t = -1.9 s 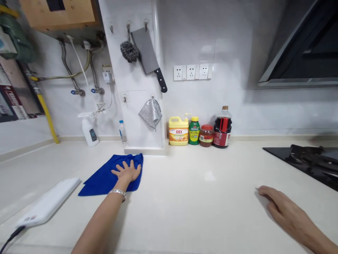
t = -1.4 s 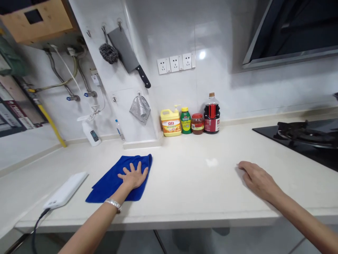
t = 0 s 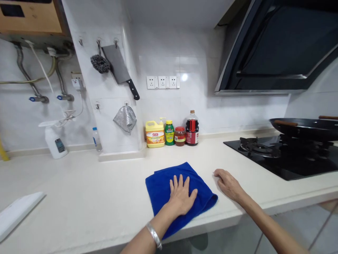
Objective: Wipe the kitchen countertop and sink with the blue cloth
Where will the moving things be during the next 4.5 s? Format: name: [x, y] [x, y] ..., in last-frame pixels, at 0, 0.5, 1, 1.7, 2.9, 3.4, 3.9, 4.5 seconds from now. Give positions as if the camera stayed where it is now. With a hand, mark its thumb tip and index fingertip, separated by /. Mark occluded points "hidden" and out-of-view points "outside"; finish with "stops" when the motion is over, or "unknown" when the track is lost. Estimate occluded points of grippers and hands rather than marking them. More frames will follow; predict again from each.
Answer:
blue cloth: [178, 195] [164, 193] [153, 192] [171, 164] [169, 195] stops
left hand: [197, 190]/[188, 178] [178, 196]/[177, 182] [168, 195]/[169, 180] [183, 166]/[181, 159] [183, 208]/[184, 187] [148, 169]/[149, 166] [152, 169]/[153, 169] [153, 164]/[154, 160]
right hand: [221, 181]/[214, 177] [222, 181]/[215, 177] [221, 182]/[214, 177] [222, 183]/[214, 177] [221, 178]/[214, 175] [186, 166]/[191, 169] [189, 167]/[191, 170] [195, 163]/[197, 167]

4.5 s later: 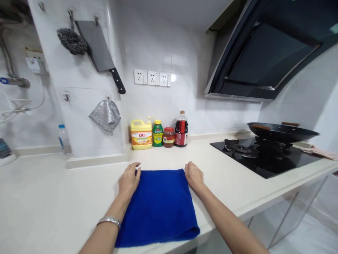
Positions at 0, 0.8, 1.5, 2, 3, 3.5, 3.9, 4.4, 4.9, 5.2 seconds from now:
blue cloth: [160, 205] [158, 201] [153, 203] [152, 205] [152, 208] [157, 163] [158, 201] [145, 179] [151, 218] [152, 213]
left hand: [140, 170]/[141, 165] [138, 170]/[139, 169] [124, 178]/[128, 176] [135, 179]/[127, 189] [147, 179]/[148, 182] [119, 135]/[123, 135] [119, 146]/[123, 147] [108, 193]/[112, 195] outside [115, 226]/[115, 236]
right hand: [186, 167]/[187, 170] [180, 166]/[178, 166] [177, 180]/[181, 185] [176, 184]/[178, 186] [183, 190]/[184, 195] [184, 140]/[182, 142] [178, 148]/[180, 155] [176, 190]/[177, 190] [184, 242]/[185, 239] [181, 218]/[180, 223]

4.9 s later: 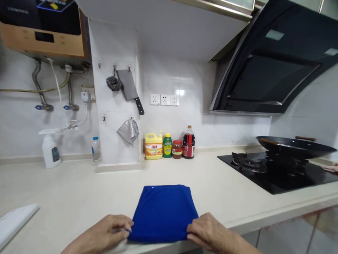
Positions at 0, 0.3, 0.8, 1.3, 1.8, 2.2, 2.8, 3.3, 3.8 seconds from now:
blue cloth: [164, 212] [164, 209] [165, 196] [189, 205] [207, 180] [177, 172] [157, 193] [204, 221] [166, 224]
left hand: [132, 233]/[131, 240] [139, 212]/[138, 222] [149, 186]/[149, 181] [133, 188]/[131, 182] [139, 191]/[136, 184] [139, 191]/[136, 184] [136, 183]/[135, 180] [137, 186]/[136, 183] [123, 169]/[129, 167]
right hand: [189, 235]/[190, 235] [187, 216]/[186, 222] [163, 202]/[157, 189] [184, 219]/[175, 204] [195, 180]/[196, 174] [165, 169]/[169, 165] [147, 207]/[143, 195] [207, 240]/[193, 225] [168, 247]/[154, 231]

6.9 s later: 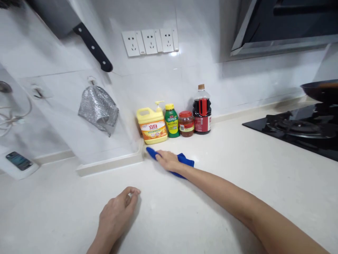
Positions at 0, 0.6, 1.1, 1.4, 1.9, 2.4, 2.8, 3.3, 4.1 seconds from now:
blue cloth: [172, 162] [163, 151] [164, 149] [164, 160] [229, 241] [227, 205] [201, 215] [198, 214] [193, 225]
left hand: [134, 192]/[137, 196] [133, 195]/[136, 199] [133, 195]/[137, 199] [133, 192]/[137, 195] [126, 187]/[132, 187] [165, 208]/[170, 195] [171, 229]/[170, 222] [161, 205]/[163, 194] [168, 222]/[171, 198]
right hand: [156, 156]/[155, 154] [150, 148]/[148, 144] [152, 151]/[145, 149] [153, 170]/[141, 168] outside/[187, 233] [203, 221]/[192, 193] [217, 199]/[215, 190] [201, 202]/[192, 184] [190, 242]/[178, 206]

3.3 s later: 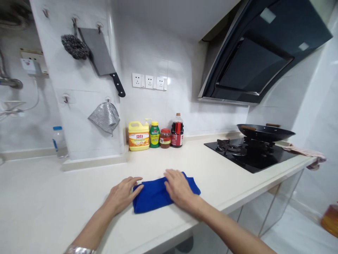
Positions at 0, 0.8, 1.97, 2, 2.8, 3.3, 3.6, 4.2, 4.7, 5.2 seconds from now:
blue cloth: [164, 192] [161, 193] [147, 219] [140, 221] outside [201, 225] [179, 239] outside outside [193, 221]
left hand: [142, 185]/[143, 181] [145, 194]/[148, 185] [124, 187]/[118, 178] [124, 188]/[118, 179] [126, 221]/[121, 204] [56, 249]/[59, 234] [57, 249]/[50, 234] outside/[43, 225] [29, 253]/[46, 235] [50, 245]/[46, 232]
right hand: [167, 183]/[164, 174] [158, 200]/[153, 184] [154, 224]/[147, 199] [145, 227]/[141, 200] outside/[113, 253] [214, 232]/[198, 226] [188, 243]/[171, 228] outside outside [202, 222]/[186, 204]

